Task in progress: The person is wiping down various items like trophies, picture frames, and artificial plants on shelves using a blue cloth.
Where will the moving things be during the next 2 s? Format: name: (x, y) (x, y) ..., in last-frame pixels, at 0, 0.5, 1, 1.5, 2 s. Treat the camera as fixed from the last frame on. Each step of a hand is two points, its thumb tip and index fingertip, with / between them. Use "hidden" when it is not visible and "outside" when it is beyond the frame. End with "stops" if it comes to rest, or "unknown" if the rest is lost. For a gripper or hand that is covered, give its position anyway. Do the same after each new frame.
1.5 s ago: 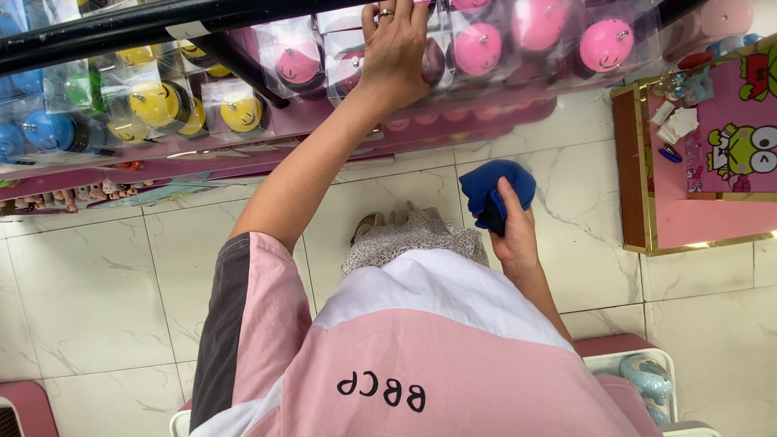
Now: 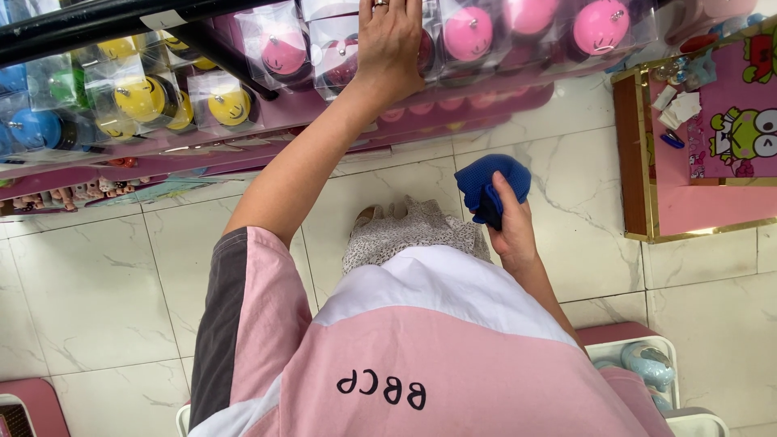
blue cloth: (493, 186) (493, 187) (481, 174) (498, 172) (475, 155)
dark red round toy in clear box: (413, 51) (416, 53) (453, 105) (471, 186) (450, 191)
left hand: (414, 67)/outside (411, 66)/(416, 15) (456, 138)/(453, 47) (458, 246)/(485, 131) (443, 254)/(438, 143)
right hand: (500, 175)/(490, 172) (500, 177)/(489, 174) (525, 152)/(464, 142) (508, 161)/(469, 143) (492, 162)/(443, 146)

